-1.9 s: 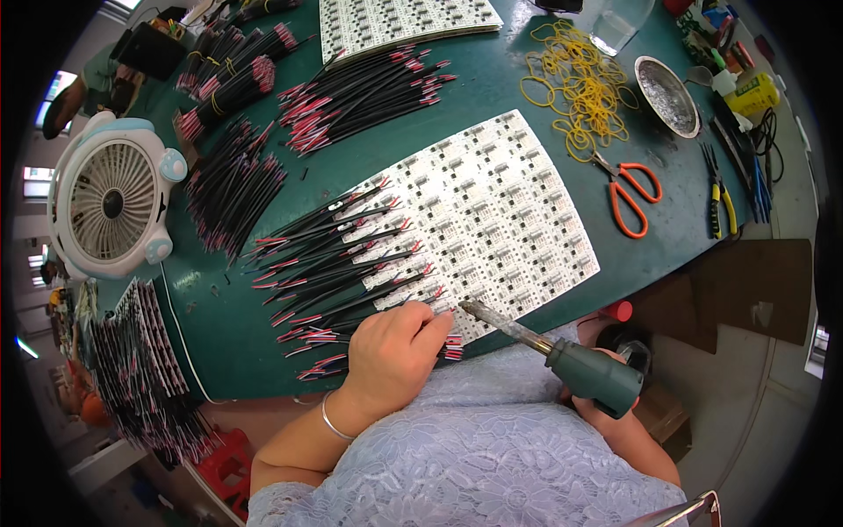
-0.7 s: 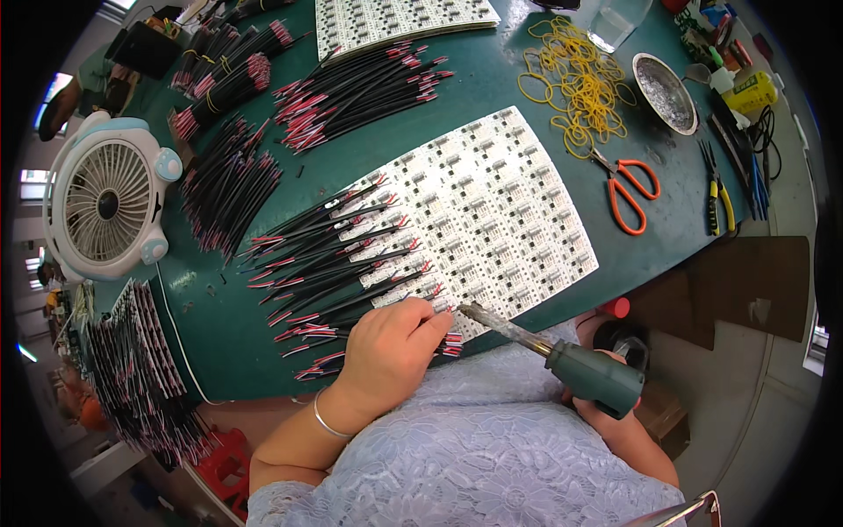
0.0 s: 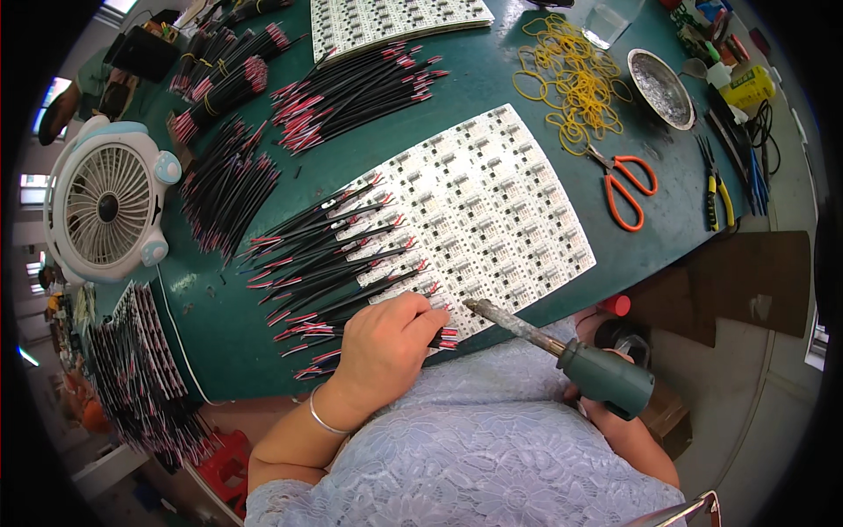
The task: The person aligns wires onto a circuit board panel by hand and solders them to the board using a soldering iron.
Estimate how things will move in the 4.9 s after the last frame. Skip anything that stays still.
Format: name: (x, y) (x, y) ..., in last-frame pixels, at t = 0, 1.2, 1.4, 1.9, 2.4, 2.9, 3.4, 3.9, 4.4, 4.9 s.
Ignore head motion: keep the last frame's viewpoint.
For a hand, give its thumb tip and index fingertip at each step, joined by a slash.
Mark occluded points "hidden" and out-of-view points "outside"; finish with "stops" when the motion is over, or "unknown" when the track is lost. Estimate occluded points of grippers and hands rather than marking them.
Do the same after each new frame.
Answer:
green soldering gun: (591, 369) (621, 362) (620, 360) (602, 376) (586, 377) (578, 381) (594, 381) (585, 380) (604, 380) (589, 384)
bunch of black wires with red and white tips: (378, 347) (376, 345) (372, 347) (381, 365) (384, 364) stops
left hand: (426, 337)/(443, 320) (420, 339)/(446, 317) (421, 341)/(448, 312) (425, 357)/(446, 341) (434, 364)/(454, 333) (436, 361)/(455, 333) stops
right hand: (569, 397)/(568, 377) (606, 396)/(596, 352) (604, 401)/(593, 352) (581, 402)/(579, 381) (567, 404)/(567, 381) (565, 405)/(566, 382) (575, 405)/(574, 387) stops

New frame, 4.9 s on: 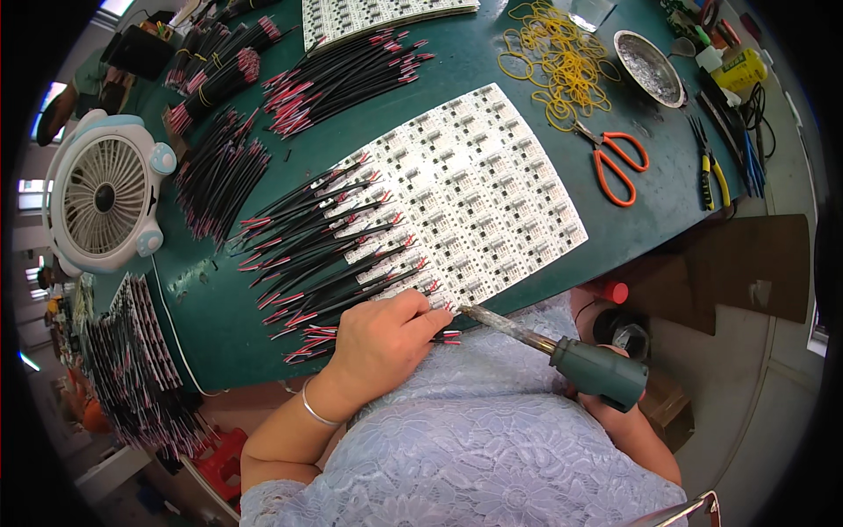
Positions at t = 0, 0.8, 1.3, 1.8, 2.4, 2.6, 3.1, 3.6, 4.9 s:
green soldering gun: (586, 366) (600, 362) (617, 157) (619, 161) (621, 158) (626, 157) (626, 156) (632, 151) (546, 207)
bunch of black wires with red and white tips: (373, 340) (373, 339) (276, 313) (275, 81) (346, 75) hidden hidden hidden hidden
bunch of black wires with red and blue tips: hidden hidden hidden hidden hidden hidden (212, 158) (165, 253) (321, 197)
left hand: (422, 338)/(446, 318) (428, 342)/(448, 317) (307, 298)/(320, 263) (303, 82)/(289, 85) (381, 57)/(366, 36) (267, 99)/(268, 69) (219, 153)/(217, 136) (151, 238)/(145, 227) (355, 186)/(366, 167)
right hand: (568, 392)/(568, 373) (579, 393)/(582, 361) (630, 177)/(601, 154) (623, 182)/(597, 162) (631, 178)/(602, 159) (633, 176)/(604, 157) (633, 172)/(603, 154) (634, 167)/(605, 150) (524, 251)/(515, 225)

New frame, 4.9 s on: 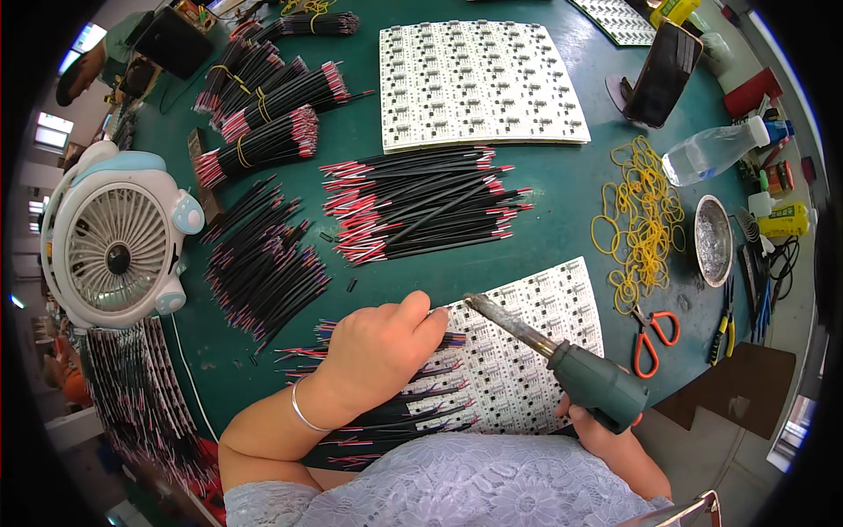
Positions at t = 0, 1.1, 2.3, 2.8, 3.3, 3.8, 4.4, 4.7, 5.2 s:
green soldering gun: (585, 375) (585, 380) (616, 376) (582, 399) (570, 397) (574, 404) (567, 401) (561, 405) (611, 400)
bunch of black wires with red and blue tips: (387, 339) (388, 329) (390, 343) (387, 359) (386, 362) (388, 361) (387, 363) (388, 364) (387, 377)
left hand: (423, 333)/(438, 316) (420, 331)/(434, 316) (427, 353)/(444, 335) (428, 355)/(442, 342) (433, 356)/(444, 337) (430, 354)/(428, 352) (434, 358)/(447, 342) (433, 359)/(447, 340) (433, 365)/(455, 351)
right hand: (555, 408)/(555, 387) (553, 417)/(557, 391) (593, 415)/(585, 367) (557, 428)/(562, 399) (550, 432)/(552, 405) (555, 431)/(557, 404) (550, 435)/(556, 404) (553, 434)/(552, 407) (587, 433)/(583, 390)

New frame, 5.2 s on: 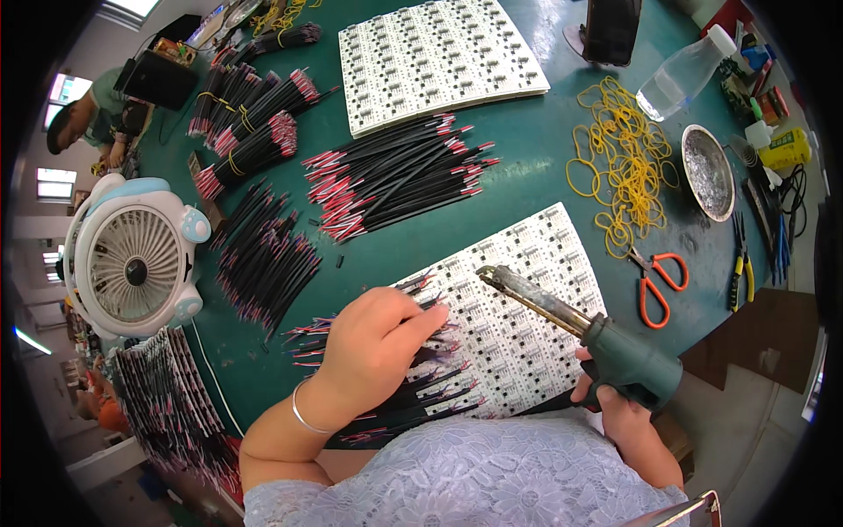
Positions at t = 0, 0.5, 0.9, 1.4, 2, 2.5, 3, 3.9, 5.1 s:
green soldering gun: (619, 353) (594, 375) (575, 373) (586, 380) (571, 385) (630, 368) (587, 394) (591, 397) (635, 367)
bunch of black wires with red and blue tips: (377, 343) (383, 349) (384, 348) (384, 346) (392, 353) (393, 361) (396, 366) (399, 367) (398, 411)
left hand: (422, 328)/(441, 311) (423, 336)/(440, 320) (425, 338)/(442, 320) (424, 335)/(441, 320) (431, 345)/(441, 326) (428, 359)/(439, 334) (437, 351)/(449, 340) (438, 355)/(449, 341) (433, 389)/(441, 371)
right hand: (596, 392)/(588, 346) (573, 401)/(574, 378) (569, 400)/(566, 377) (573, 401)/(568, 384) (569, 414)/(562, 392) (600, 403)/(600, 362) (573, 413)/(572, 394) (571, 419)/(570, 401) (613, 404)/(604, 360)

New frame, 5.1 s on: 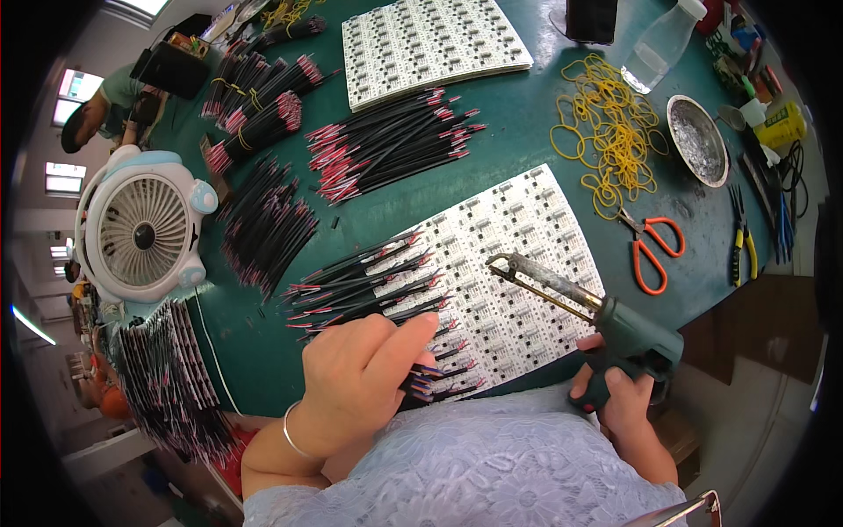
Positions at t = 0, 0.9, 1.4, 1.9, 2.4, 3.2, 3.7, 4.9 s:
green soldering gun: (630, 332) (594, 380) (577, 379) (589, 379) (573, 387) (593, 396) (588, 391) (581, 395)
bunch of black wires with red and blue tips: (375, 369) (388, 352) (387, 354) (389, 355) (393, 358) (395, 372) (400, 369) (403, 372)
left hand: (413, 349)/(418, 325) (425, 336)/(441, 317) (432, 340)/(441, 318) (429, 344)/(432, 331) (433, 346)/(440, 327) (437, 359)/(455, 337) (436, 358)/(454, 339) (444, 364)/(456, 345)
right hand: (607, 370)/(597, 328) (571, 404)/(567, 378) (565, 400)/(562, 378) (565, 405)/(563, 380) (561, 405)/(563, 382) (582, 403)/(585, 375) (572, 413)/(569, 392) (572, 414)/(569, 399)

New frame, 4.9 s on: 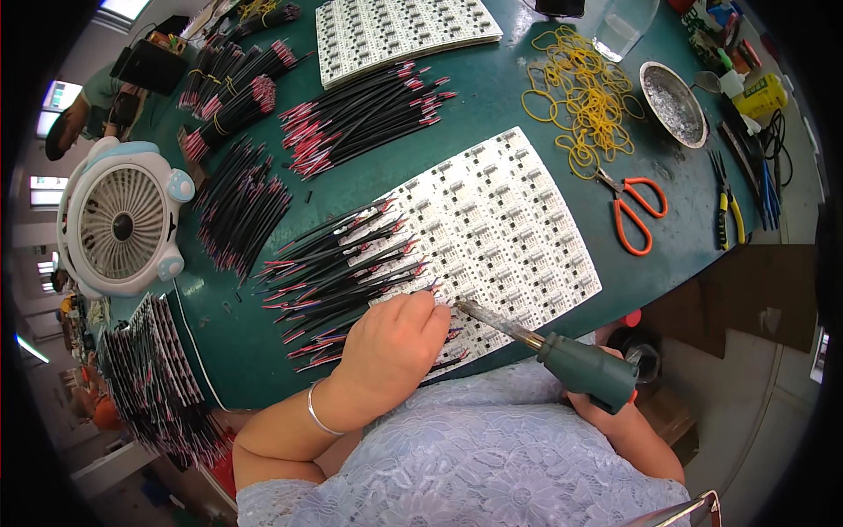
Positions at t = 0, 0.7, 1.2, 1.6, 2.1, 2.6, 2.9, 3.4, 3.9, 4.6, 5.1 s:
green soldering gun: (574, 365) (609, 357) (590, 373) (572, 383) (590, 377) (582, 382) (630, 351) (596, 389) (582, 389) (589, 396) (575, 403)
bunch of black wires with red and blue tips: (387, 344) (385, 350) (391, 355) (391, 354) (390, 352) (395, 358) (393, 357) (406, 359) (405, 361) stops
left hand: (430, 334)/(441, 314) (435, 344)/(445, 324) (426, 347)/(449, 328) (432, 348)/(450, 328) (434, 347)/(450, 330) (440, 351)/(452, 333) (435, 352)/(444, 340) (441, 362)/(455, 348) (446, 362)/(459, 349) (445, 363)/(456, 355) (444, 368)/(451, 358)
right hand: (567, 386)/(562, 368) (588, 393)/(586, 346) (570, 403)/(571, 382) (562, 406)/(564, 382) (571, 403)/(571, 385) (569, 407)/(575, 372) (613, 387)/(612, 328) (575, 413)/(577, 394) (567, 412)/(569, 394) (571, 417)/(571, 401) (562, 427)/(571, 393)

